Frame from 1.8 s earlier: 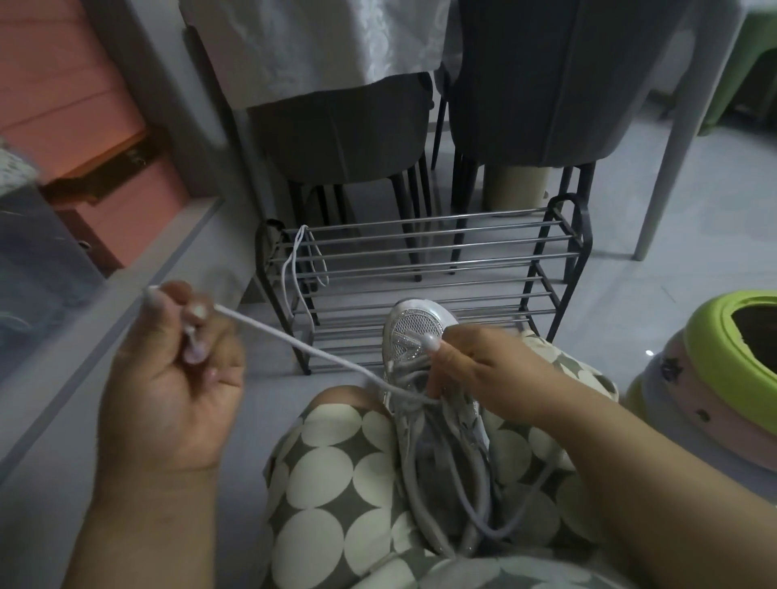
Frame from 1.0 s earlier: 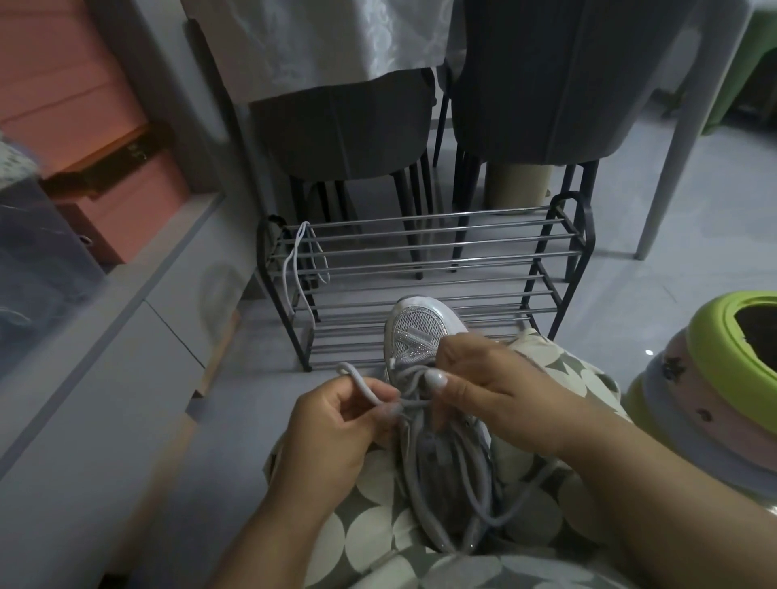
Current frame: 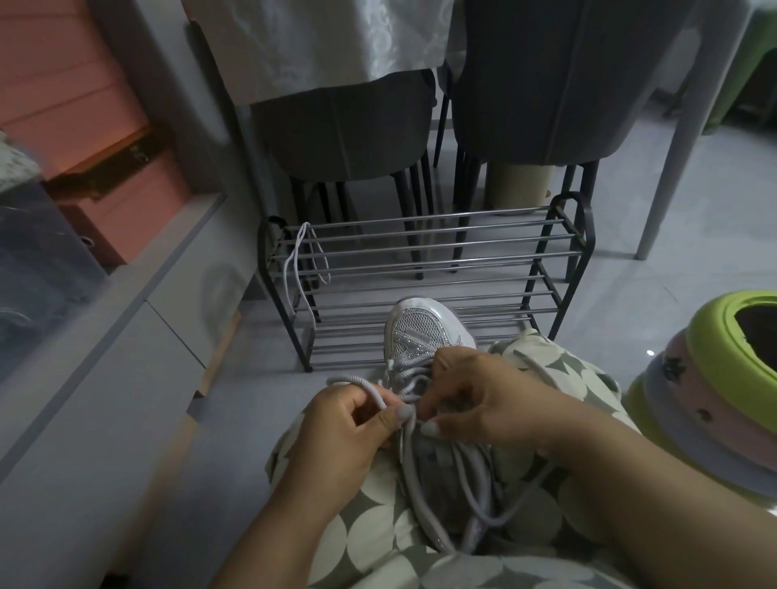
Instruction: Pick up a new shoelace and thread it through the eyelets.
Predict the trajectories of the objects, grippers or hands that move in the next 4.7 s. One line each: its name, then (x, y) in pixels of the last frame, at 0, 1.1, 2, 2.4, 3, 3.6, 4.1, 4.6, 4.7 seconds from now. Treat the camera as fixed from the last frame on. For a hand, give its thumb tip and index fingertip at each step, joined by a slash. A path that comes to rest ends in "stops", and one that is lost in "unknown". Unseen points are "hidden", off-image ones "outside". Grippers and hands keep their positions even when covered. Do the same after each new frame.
light grey shoelace: (410, 395) (412, 394) (436, 397) (438, 399) (429, 396) (424, 394) (428, 400) (420, 404) (420, 404)
left hand: (416, 402)/(406, 407) (409, 422)/(397, 405) (426, 414)/(399, 388) (446, 437)/(416, 396) (415, 417)/(394, 378) (410, 422)/(392, 373) (409, 419)/(394, 381) (428, 418)/(412, 393) (424, 423)/(410, 397)
right hand: (418, 425)/(412, 416) (426, 403)/(441, 415) (506, 303)/(540, 319) (497, 305)/(531, 322) (454, 403)/(457, 393) (473, 343)/(484, 357) (466, 420)/(476, 418) (424, 407)/(417, 401) (425, 401)/(429, 396)

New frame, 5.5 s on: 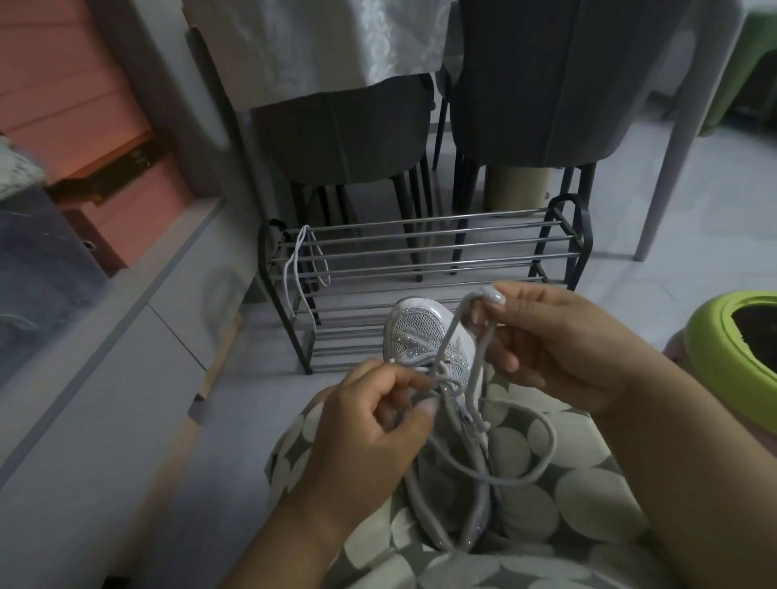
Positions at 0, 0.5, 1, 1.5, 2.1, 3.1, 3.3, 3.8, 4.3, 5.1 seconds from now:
light grey shoelace: (446, 384) (449, 368) (450, 379) (446, 383) (447, 385) (445, 383) (438, 387) (440, 386) (448, 391) (445, 394)
left hand: (434, 406)/(435, 390) (430, 325)/(450, 339) (442, 395)/(446, 428) (456, 419)/(464, 424) (455, 415)/(467, 430) (434, 408)/(437, 441) (410, 403)/(413, 436) (451, 413)/(442, 418) (429, 400)/(421, 426) (453, 425)/(442, 420)
right hand: (487, 301)/(472, 329) (456, 404)/(458, 410) (475, 372)/(466, 366) (461, 407)/(462, 379) (454, 411)/(461, 389) (462, 431)/(444, 405) (464, 428)/(446, 400) (439, 412)/(450, 395) (458, 357)/(474, 371) (455, 331)/(470, 367)

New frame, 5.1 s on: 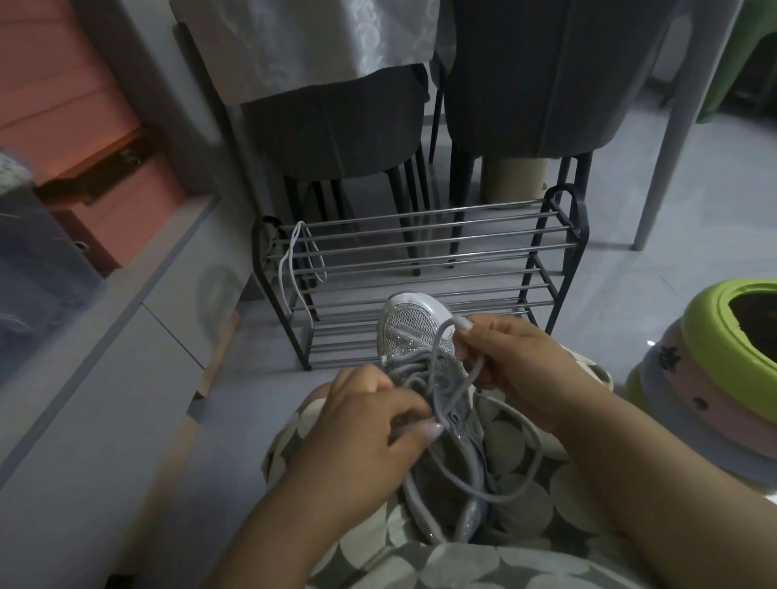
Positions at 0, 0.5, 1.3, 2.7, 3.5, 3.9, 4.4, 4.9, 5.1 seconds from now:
light grey shoelace: (438, 389) (431, 389) (430, 390) (427, 392) (431, 400) (436, 415) (440, 412) (429, 401) (430, 396)
left hand: (446, 419)/(436, 415) (385, 389)/(380, 417) (406, 395)/(405, 421) (432, 422)/(417, 436) (407, 421)/(389, 416) (408, 441)/(392, 450) (416, 440)/(395, 442) (399, 381)/(384, 393) (417, 383)/(408, 382)
right hand: (447, 325)/(463, 361) (436, 371)/(459, 366) (432, 364)/(458, 376) (429, 385)/(445, 392) (472, 421)/(474, 396) (485, 433)/(486, 404) (489, 438)/(489, 405) (437, 363)/(439, 359) (424, 364)/(425, 360)

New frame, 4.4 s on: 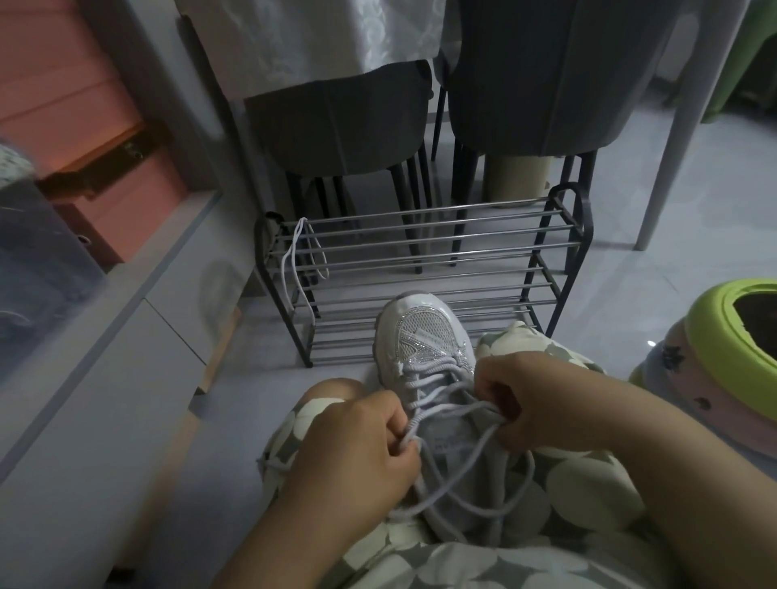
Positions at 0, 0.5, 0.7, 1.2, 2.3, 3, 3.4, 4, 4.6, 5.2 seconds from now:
silver-white mesh sneaker: (447, 415) (436, 408) (436, 408) (432, 406) (436, 407) stops
light grey shoelace: (446, 409) (435, 397) (435, 392) (433, 393) (439, 396) stops
left hand: (421, 437)/(400, 439) (405, 377)/(390, 389) (423, 379)/(413, 378) (411, 367)/(412, 380) (411, 366)/(407, 385) (407, 373)/(404, 375) (415, 366)/(415, 390) (411, 355)/(411, 399) (426, 375)/(401, 397) (426, 382)/(405, 398)
right hand: (494, 435)/(494, 402) (442, 359)/(445, 356) (429, 361)/(431, 357) (435, 360)/(436, 356) (420, 370)/(441, 368) (441, 364)/(453, 355) (441, 384)/(450, 379) (457, 377)/(462, 381) (443, 383)/(455, 378) (439, 387)/(453, 383)

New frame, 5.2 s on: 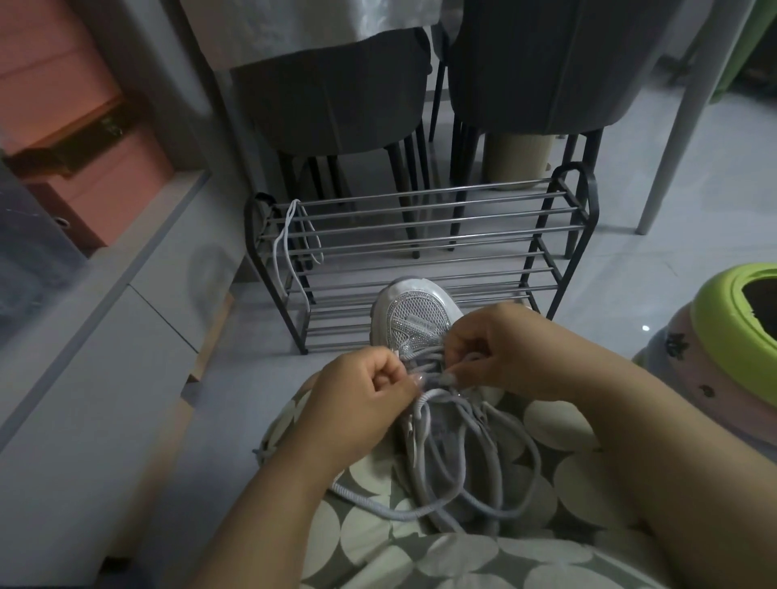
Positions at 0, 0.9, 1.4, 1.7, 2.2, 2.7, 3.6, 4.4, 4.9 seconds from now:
left hand: (425, 374)/(403, 391) (413, 369)/(402, 369) (428, 392)/(417, 400) (428, 388)/(417, 394) (421, 390)/(414, 396) (419, 398)/(409, 404) (424, 405)/(405, 401) (435, 402)/(407, 403) (398, 412)/(386, 415)
right hand: (439, 380)/(454, 375) (453, 364)/(457, 349) (443, 401)/(441, 392) (446, 403)/(442, 393) (442, 401)/(445, 393) (456, 393)/(452, 379) (459, 389)/(450, 375) (452, 400)/(450, 385) (482, 376)/(488, 373)

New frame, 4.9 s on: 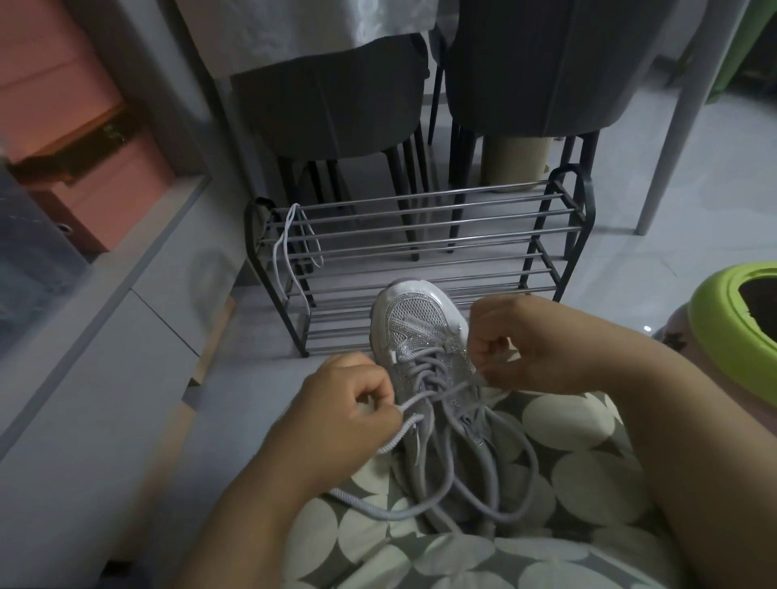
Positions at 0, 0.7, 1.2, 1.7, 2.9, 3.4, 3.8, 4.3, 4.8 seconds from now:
silver-white mesh sneaker: (436, 404) (436, 404) (435, 408) (430, 400) (422, 405) (420, 404) (422, 402) stops
light grey shoelace: (438, 396) (439, 397) (440, 397) (430, 383) (416, 410) (401, 404) (399, 399) (413, 422) (433, 422)
left hand: (395, 412)/(383, 415) (440, 410)/(405, 411) (404, 418)/(387, 411) (384, 401)/(374, 394) (393, 406)/(390, 397) (393, 399)/(359, 382) (386, 398)/(363, 386) (380, 398)/(358, 388) (383, 395)/(397, 379)
right hand: (478, 376)/(483, 373) (449, 418)/(457, 383) (474, 415)/(470, 384) (488, 394)/(475, 365) (452, 430)/(444, 429) (413, 428)/(431, 430) (388, 433)/(425, 409) (440, 450)/(449, 459) (457, 294)/(455, 345)

